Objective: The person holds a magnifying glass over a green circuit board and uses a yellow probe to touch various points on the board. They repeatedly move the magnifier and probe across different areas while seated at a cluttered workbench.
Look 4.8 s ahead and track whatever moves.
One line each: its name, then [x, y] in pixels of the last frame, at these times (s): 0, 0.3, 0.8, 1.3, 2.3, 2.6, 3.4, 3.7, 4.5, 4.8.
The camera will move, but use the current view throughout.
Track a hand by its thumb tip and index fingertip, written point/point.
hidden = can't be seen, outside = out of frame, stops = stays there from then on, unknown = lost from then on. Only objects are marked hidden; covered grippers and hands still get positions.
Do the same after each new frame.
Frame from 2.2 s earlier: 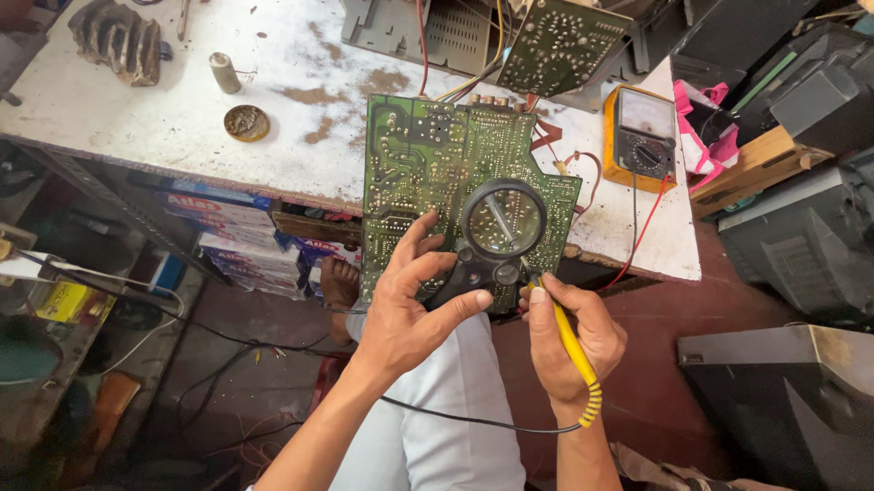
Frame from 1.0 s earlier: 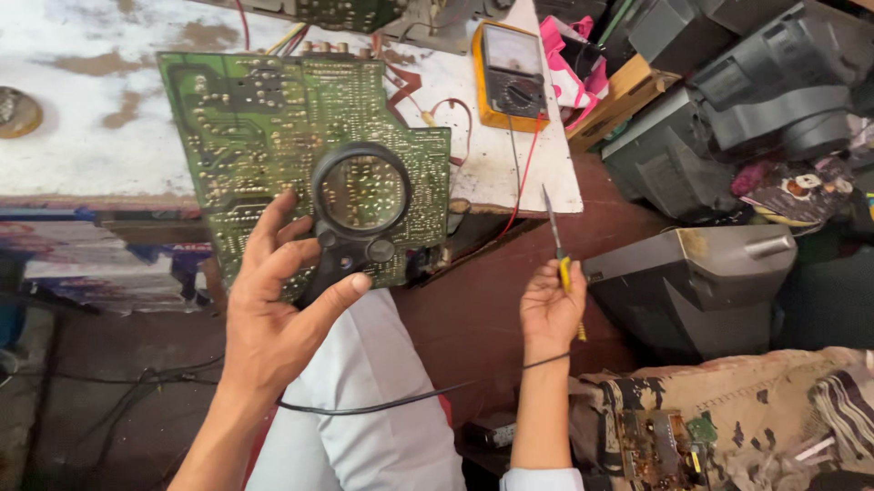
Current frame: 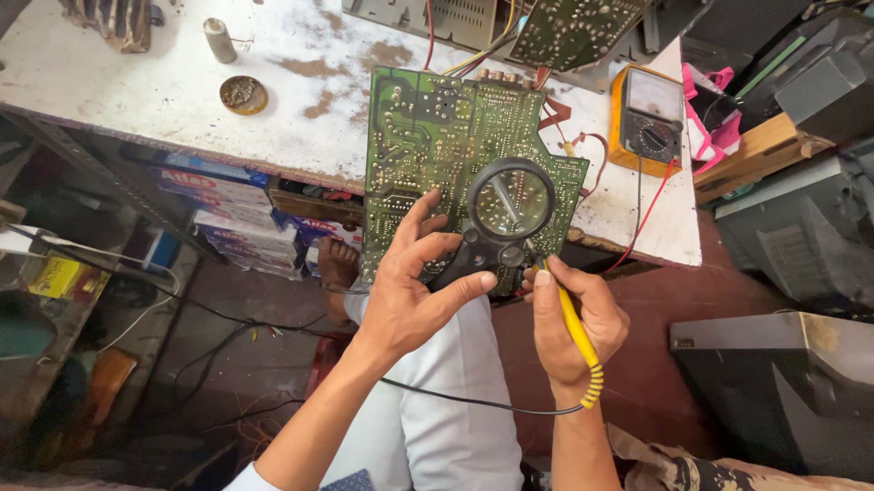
black magnifying glass: [500, 222] [499, 223] [501, 222] [497, 223] [496, 224] [493, 221] [493, 222] [494, 223] [454, 239] [446, 240]
yellow soldering iron probe: [563, 300] [560, 300] [561, 299] [612, 307] [603, 304] [558, 299] [557, 299] [561, 298] [714, 326] [711, 318]
left hand: [489, 285]/[467, 247] [488, 285]/[466, 247] [489, 285]/[466, 246] [485, 284]/[463, 246] [484, 286]/[462, 248] [484, 285]/[458, 244] [483, 285]/[460, 245] [484, 285]/[461, 246] [455, 295]/[442, 271] [450, 296]/[441, 271]
right hand: [545, 272]/[551, 259] [542, 275]/[548, 261] [543, 272]/[547, 262] [626, 301]/[614, 301] [613, 298]/[608, 298] [542, 274]/[547, 261] [545, 273]/[545, 264] [553, 273]/[550, 267] [721, 314]/[709, 321] [718, 303]/[706, 311]

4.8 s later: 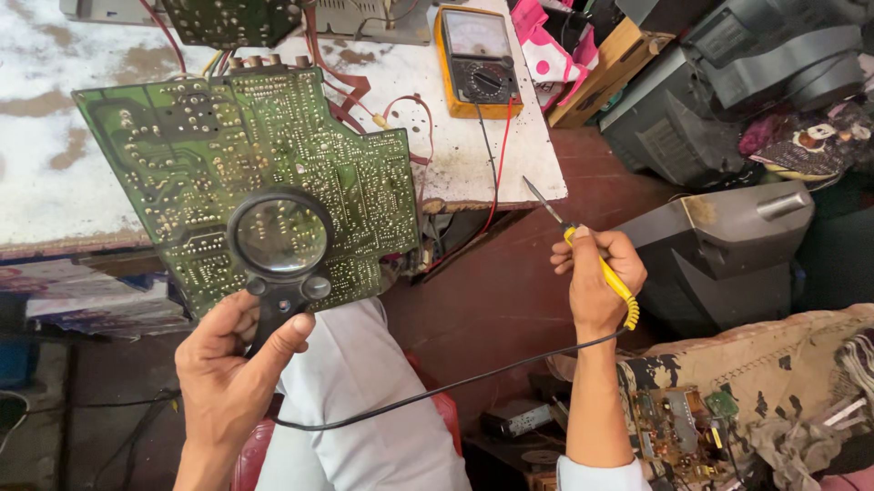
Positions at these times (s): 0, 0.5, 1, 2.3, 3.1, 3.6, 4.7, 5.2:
black magnifying glass: [280, 262] [289, 261] [310, 255] [326, 261] stops
yellow soldering iron probe: [582, 245] [597, 253] [538, 278] [434, 275] [432, 278] [434, 279] [422, 289] [423, 288]
left hand: [304, 322]/[289, 297] [302, 325]/[282, 300] [318, 316]/[300, 287] [331, 324]/[310, 288] stops
right hand: [583, 229]/[576, 239] [598, 236]/[593, 244] [551, 271]/[545, 284] [439, 261]/[436, 267] [439, 264]/[434, 270] [442, 265]/[437, 272] [428, 277]/[423, 286] [432, 275]/[426, 283]

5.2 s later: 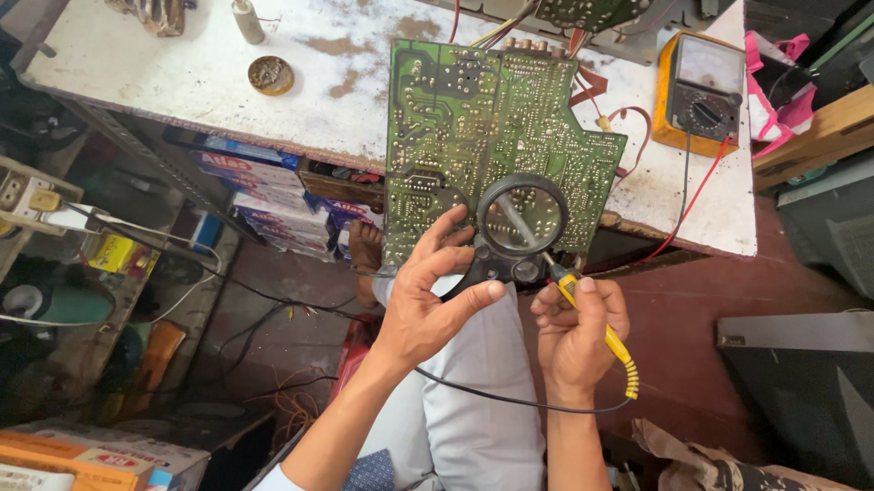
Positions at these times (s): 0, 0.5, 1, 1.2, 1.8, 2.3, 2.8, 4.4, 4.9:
black magnifying glass: [512, 236] [512, 236] [511, 237] [513, 239] [513, 240] [512, 240] [512, 240] [437, 226] [426, 232]
yellow soldering iron probe: [575, 293] [572, 294] [573, 296] [573, 296] [580, 295] [580, 294] [578, 291] [751, 486] outside
left hand: [499, 294]/[486, 258] [499, 293]/[488, 257] [497, 294]/[488, 257] [498, 294]/[486, 260] [499, 296]/[485, 260] [498, 296]/[481, 263] [497, 295]/[482, 261] [443, 286]/[428, 273] unknown
right hand: [590, 284]/[579, 290] [585, 284]/[574, 291] [587, 287]/[574, 293] [586, 285]/[573, 292] [592, 283]/[582, 292] [592, 282]/[582, 291] [591, 280]/[580, 287] [778, 480]/[766, 473] outside

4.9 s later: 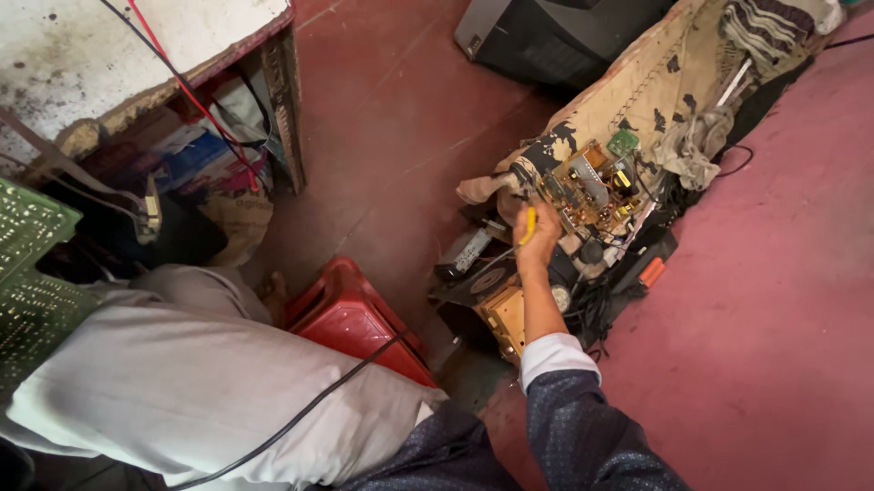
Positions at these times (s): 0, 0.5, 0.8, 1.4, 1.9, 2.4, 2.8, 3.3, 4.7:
yellow soldering iron probe: [530, 221] [535, 214] [463, 159] outside outside outside [173, 86] [362, 32] [216, 204]
right hand: [526, 198]/[527, 187] [523, 192]/[523, 194] [476, 149]/[461, 151] outside outside outside [187, 39]/[162, 49] [336, 5]/[347, 22] [210, 185]/[220, 191]

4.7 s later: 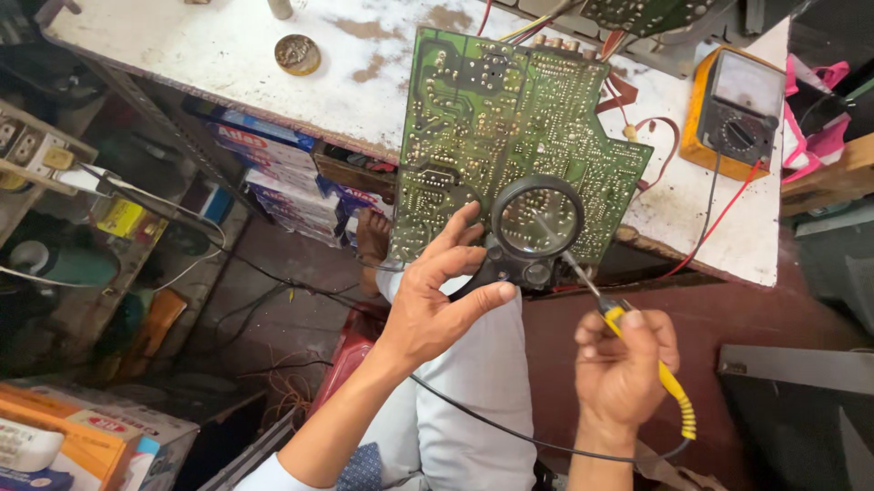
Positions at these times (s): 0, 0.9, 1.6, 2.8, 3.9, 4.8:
yellow soldering iron probe: [621, 325] [600, 300] [610, 300] [609, 296] [599, 301] [605, 293]
right hand: [638, 318]/[631, 323] [611, 287]/[604, 294] [623, 291]/[617, 298] [623, 287]/[613, 292] [612, 292]/[603, 297] [621, 279]/[607, 288]

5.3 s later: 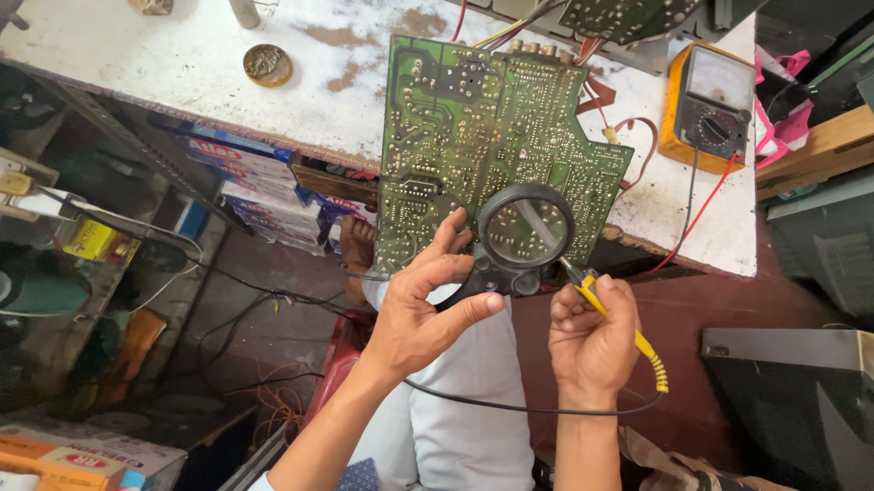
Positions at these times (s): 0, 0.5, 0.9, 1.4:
black magnifying glass: [515, 247] [512, 247] [510, 247] [485, 256]
yellow soldering iron probe: [595, 296] [596, 295] [660, 319] [795, 342]
right hand: [610, 282]/[597, 295] [610, 279]/[599, 291] [684, 310]/[668, 314] [806, 324]/[793, 334]

